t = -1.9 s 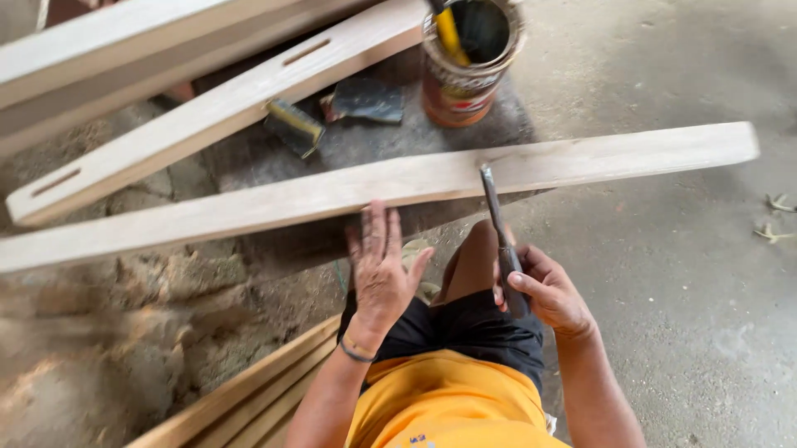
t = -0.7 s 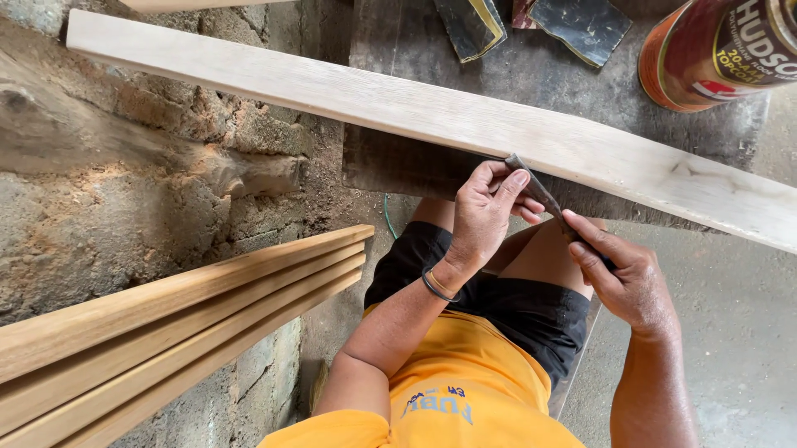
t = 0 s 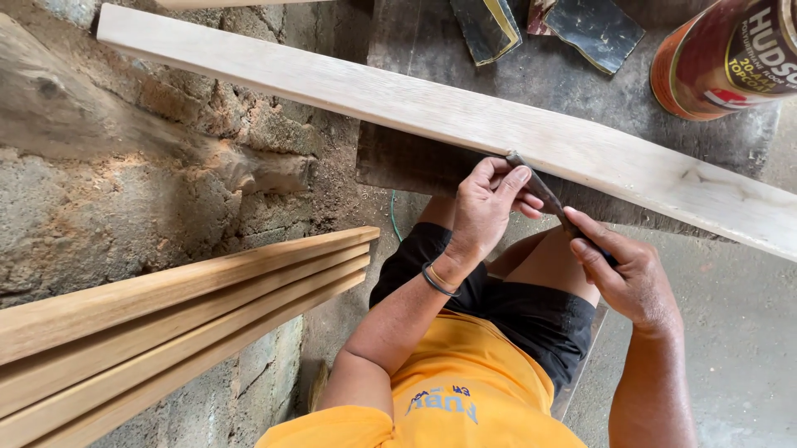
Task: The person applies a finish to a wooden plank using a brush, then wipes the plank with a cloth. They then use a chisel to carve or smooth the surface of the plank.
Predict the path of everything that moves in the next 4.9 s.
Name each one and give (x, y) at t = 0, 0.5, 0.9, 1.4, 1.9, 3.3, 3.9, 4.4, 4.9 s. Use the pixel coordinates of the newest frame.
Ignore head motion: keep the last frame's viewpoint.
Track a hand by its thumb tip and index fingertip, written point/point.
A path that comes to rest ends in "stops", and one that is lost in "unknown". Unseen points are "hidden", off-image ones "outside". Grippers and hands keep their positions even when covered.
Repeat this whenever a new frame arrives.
metal chisel with dark handle: (563, 215) (562, 215) (556, 213) (542, 206) (562, 217) (536, 210) (630, 259) (600, 241) (591, 229)
left hand: (524, 171)/(522, 175) (527, 171)/(524, 176) (517, 167)/(513, 172) (495, 162)/(490, 165) (521, 174)/(518, 178) (468, 161)/(472, 171) (552, 216)/(548, 184) (558, 203)/(559, 193) (553, 180)/(555, 185)
right hand: (577, 247)/(569, 213) (578, 248)/(570, 215) (572, 244)/(562, 210) (554, 235)/(543, 201) (576, 250)/(568, 216) (556, 244)/(543, 208) (635, 291)/(640, 258) (610, 273)/(611, 240) (606, 260)/(600, 226)

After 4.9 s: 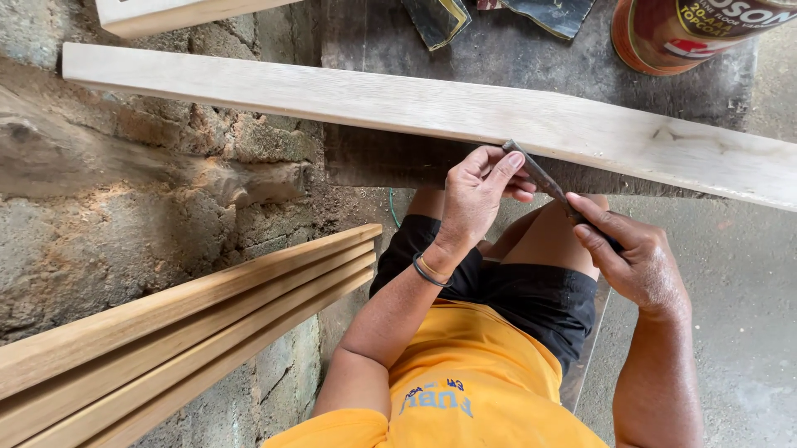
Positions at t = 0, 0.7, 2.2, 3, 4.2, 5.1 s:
metal chisel with dark handle: (563, 202) (540, 197) (631, 241) (741, 295) (716, 235) (671, 217)
left hand: (517, 156)/(521, 161) (489, 157)/(493, 163) (547, 233)/(533, 191) (661, 219)/(680, 172) (673, 186)/(678, 202) (618, 178)/(621, 189)
right hand: (582, 231)/(573, 197) (557, 227)/(548, 193) (635, 276)/(640, 241) (739, 321)/(754, 289) (728, 270)/(720, 234) (691, 248)/(679, 214)

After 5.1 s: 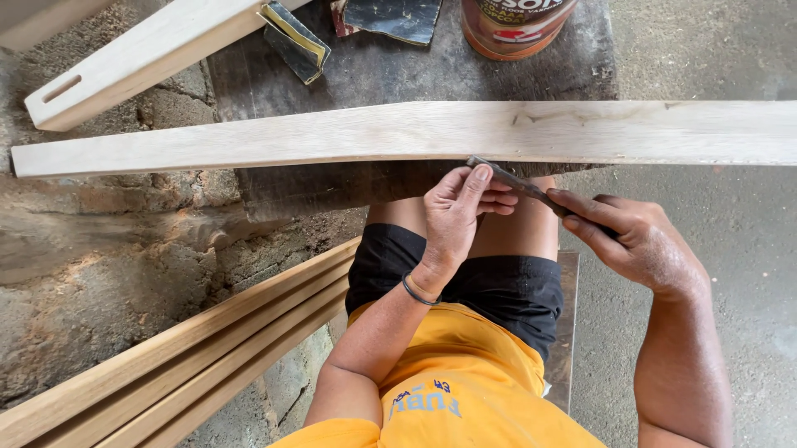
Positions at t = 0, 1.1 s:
metal chisel with dark handle: (545, 199) (567, 198)
left hand: (487, 171)/(495, 180) (505, 173)/(515, 181)
right hand: (572, 225)/(556, 195) (592, 222)/(578, 195)

